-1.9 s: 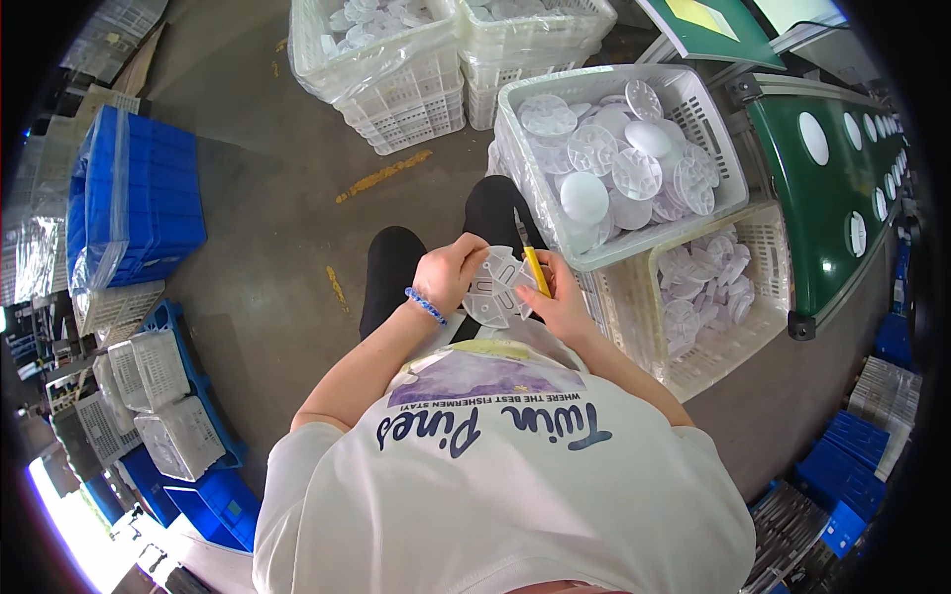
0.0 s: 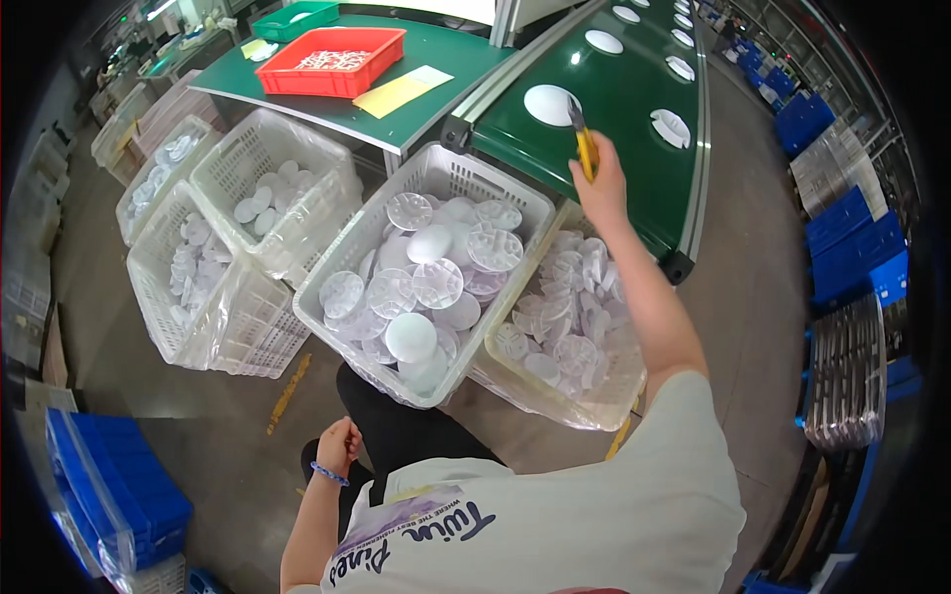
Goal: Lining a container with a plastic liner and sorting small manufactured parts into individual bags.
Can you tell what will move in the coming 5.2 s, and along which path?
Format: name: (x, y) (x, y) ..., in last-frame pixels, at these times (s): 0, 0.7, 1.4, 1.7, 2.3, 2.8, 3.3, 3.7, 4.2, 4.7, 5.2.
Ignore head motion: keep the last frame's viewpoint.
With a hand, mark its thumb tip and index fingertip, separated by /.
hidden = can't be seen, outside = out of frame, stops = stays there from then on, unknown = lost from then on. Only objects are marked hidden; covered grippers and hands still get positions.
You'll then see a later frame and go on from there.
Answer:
yellow-handled cutting pliers: (582, 143) (568, 89) (455, 181) (420, 447) (411, 377) (399, 388) (386, 435) (369, 441) (369, 449) (387, 447) (400, 448)
round white plastic cover: (550, 104) (532, 98) (405, 172) (377, 412) (374, 424) (360, 424) (374, 434) (371, 441) (370, 448) (383, 447) (382, 447)
left hand: (346, 418)/(353, 435) (347, 435)/(353, 447) (348, 420)/(369, 424) (372, 412)/(381, 409) (368, 429)/(372, 428) (356, 443)/(349, 420) (373, 448)/(362, 432) (371, 453)/(355, 433) (368, 458)/(358, 442) (365, 438)/(367, 443) (373, 437)/(378, 452)
right hand: (575, 163)/(591, 137) (549, 102)/(579, 105) (444, 190)/(460, 170) (420, 425)/(410, 424) (411, 400)/(405, 387) (398, 417)/(396, 397) (418, 436)/(378, 423) (396, 437)/(364, 430) (399, 444)/(367, 435) (413, 450)/(385, 436) (426, 454)/(398, 438)

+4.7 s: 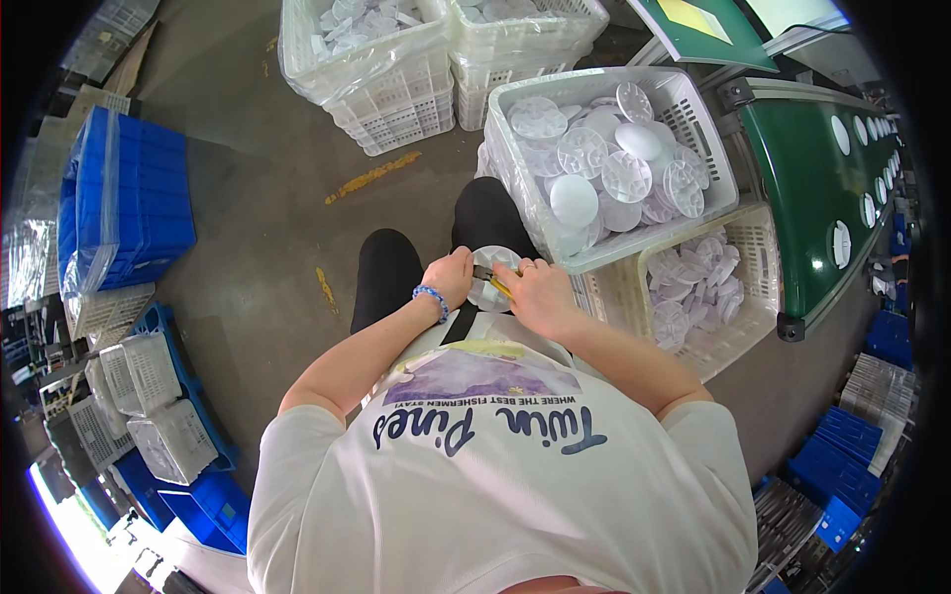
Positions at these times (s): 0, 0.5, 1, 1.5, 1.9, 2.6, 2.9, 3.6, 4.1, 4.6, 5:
yellow-handled cutting pliers: (496, 279) (516, 288) (596, 261) (627, 268) (640, 274) (624, 282) (623, 274) (715, 276) (828, 242) (757, 220) (586, 262)
red tray of plastic offcuts: outside outside outside outside outside outside outside (620, 150) (620, 154) (604, 156) (604, 156)
round white plastic cover: (493, 278) (494, 277) (519, 129) outside hidden hidden hidden hidden hidden hidden hidden
notched white plastic disc: (841, 244) (841, 244) (841, 244) (841, 244) (841, 244) (841, 244) (841, 244) (841, 244) (836, 241) (706, 218) (520, 257)
left hand: (471, 257)/(465, 262) (479, 261)/(468, 278) (530, 119)/(522, 152) outside/(670, 7) outside outside outside (567, 259)/(584, 241) (572, 263)/(598, 243) (629, 243)/(644, 168) (503, 260)/(510, 216)
right hand: (519, 298)/(503, 268) (534, 311)/(524, 278) (596, 287)/(608, 260) (620, 288)/(631, 266) (633, 288)/(653, 272) (617, 293)/(639, 274) (617, 292)/(639, 270) (704, 273)/(725, 264) (825, 266)/(837, 253) (743, 235)/(752, 206) (574, 293)/(585, 240)

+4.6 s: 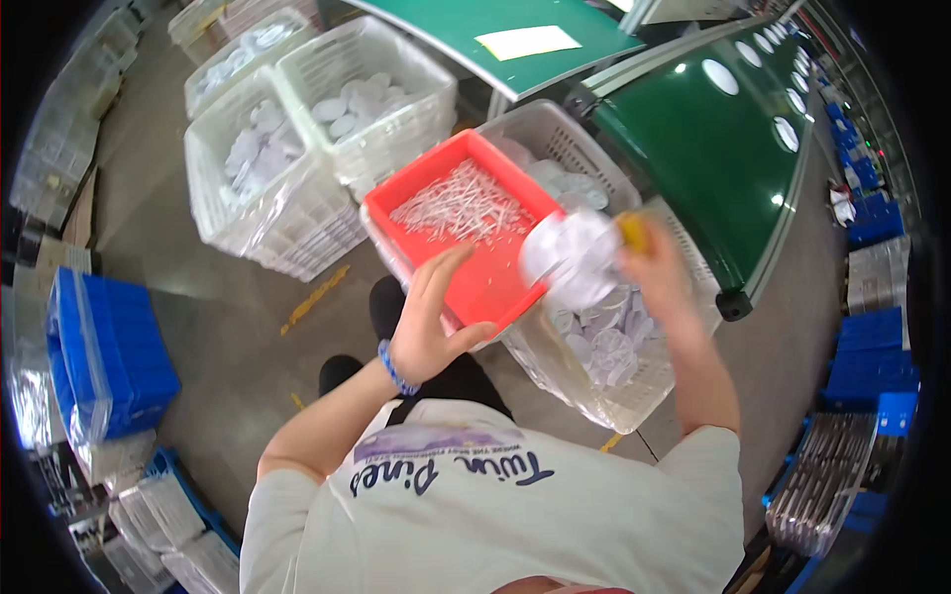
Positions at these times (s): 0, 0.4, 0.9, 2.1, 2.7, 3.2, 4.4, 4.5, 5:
yellow-handled cutting pliers: (632, 232) (470, 345) (405, 364) (412, 372) (398, 370) (399, 376) (454, 347) (459, 347) (483, 336)
notched white plastic disc: (572, 258) (417, 357) (402, 366) (405, 374) (400, 370) (396, 378) (431, 378) (435, 379) (452, 368)
left hand: (485, 324)/(471, 253) (404, 364)/(400, 323) (398, 379)/(385, 332) (389, 362)/(393, 342) (380, 369)/(384, 342) (374, 366)/(382, 349) (255, 197)/(263, 191) (321, 228)/(331, 229) (437, 237)/(437, 224)
right hand: (620, 255)/(621, 220) (468, 375)/(464, 325) (445, 382)/(414, 348) (441, 391)/(423, 356) (427, 392)/(410, 356) (425, 396)/(406, 362) (450, 373)/(450, 341) (455, 376)/(455, 343) (474, 369)/(479, 333)

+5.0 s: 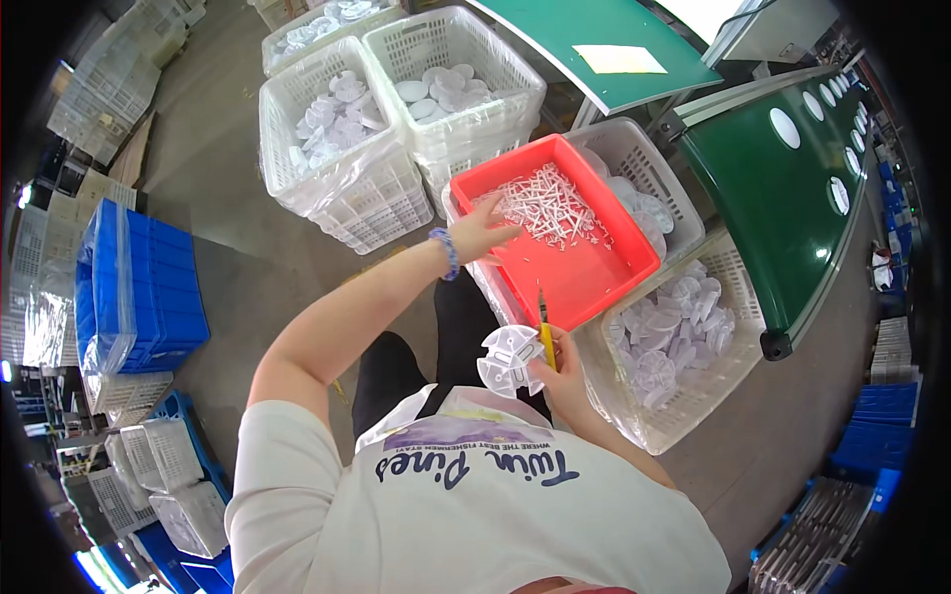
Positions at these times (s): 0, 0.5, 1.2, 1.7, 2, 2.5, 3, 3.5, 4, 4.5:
yellow-handled cutting pliers: (545, 334) (636, 330) (692, 327) (561, 314) (533, 318) (503, 341) (497, 346) (489, 346) (485, 350) (511, 329)
notched white plastic disc: (511, 361) (397, 163) hidden hidden hidden hidden hidden hidden hidden hidden
notched white plastic disc: hidden hidden (656, 309) (512, 316) (488, 336) (477, 338) (476, 347) (476, 345) (476, 353) (493, 331)
left hand: (516, 231)/(514, 219) (372, 172)/(389, 173) (469, 325)/(478, 316) (486, 339)/(490, 315) (477, 332)/(475, 301) (469, 340)/(471, 300) (468, 345)/(471, 310) (466, 346)/(468, 311) (463, 354)/(465, 320) (484, 321)/(487, 292)
right hand: (532, 365)/(542, 330) (618, 338)/(632, 323) (668, 326)/(686, 322) (538, 342)/(552, 312) (521, 353)/(530, 315) (522, 378)/(516, 329) (523, 378)/(509, 332) (519, 379)/(503, 334) (519, 379)/(501, 335) (532, 362)/(522, 320)

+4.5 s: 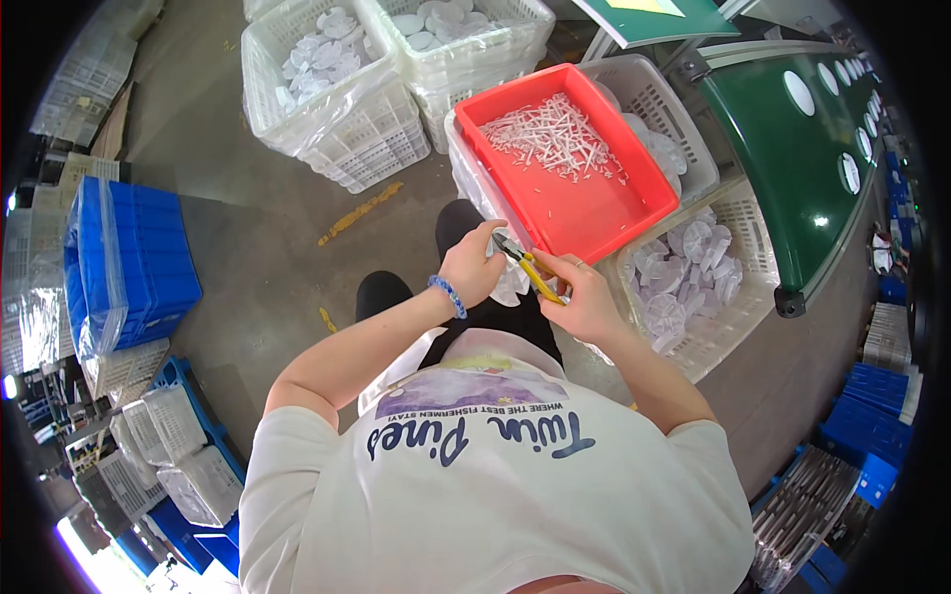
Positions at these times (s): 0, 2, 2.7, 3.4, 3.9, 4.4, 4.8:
yellow-handled cutting pliers: (528, 264) (624, 253) (580, 235) (583, 233) (584, 232) (548, 225) (531, 253)
notched white plastic disc: hidden (573, 286) (523, 255) (525, 232) (525, 240) (514, 283) (504, 251)
left hand: (497, 256)/(500, 225) (575, 281)/(585, 234) (516, 255)/(514, 216) (509, 262)/(508, 224) (509, 258)/(505, 223) (525, 274)/(532, 238) (498, 248)/(508, 209)
right hand: (550, 302)/(540, 255) (610, 282)/(611, 254) (568, 272)/(580, 235) (563, 266)/(576, 231) (565, 267)/(580, 230) (547, 271)/(543, 228) (557, 290)/(551, 239)

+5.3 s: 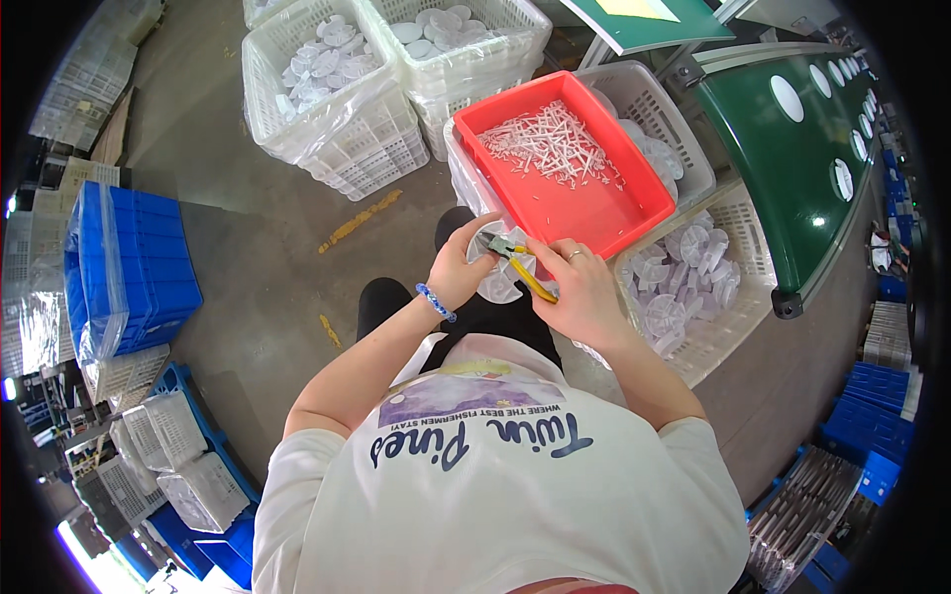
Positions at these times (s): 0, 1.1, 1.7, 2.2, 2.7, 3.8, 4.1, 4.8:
yellow-handled cutting pliers: (516, 258) (540, 235) (670, 268) (684, 266) (610, 238) (542, 265) (548, 249) (583, 218)
notched white plastic disc: (499, 261) (522, 236) (588, 173) stops
notched white plastic disc: hidden hidden hidden (645, 256) (551, 261) (533, 256) (538, 246) (564, 226)
left hand: (490, 258)/(500, 220) (516, 192)/(521, 187) (533, 212)/(547, 215) (538, 243)/(550, 246) (526, 259)/(525, 253) (506, 248)/(513, 257) (519, 216)/(506, 239) (558, 190)/(540, 206)
right hand: (545, 292)/(538, 243) (550, 268)/(553, 230) (653, 273)/(672, 274) (662, 268)/(674, 255) (590, 271)/(602, 231) (581, 285)/(559, 246) (579, 267)/(565, 234) (606, 242)/(599, 206)

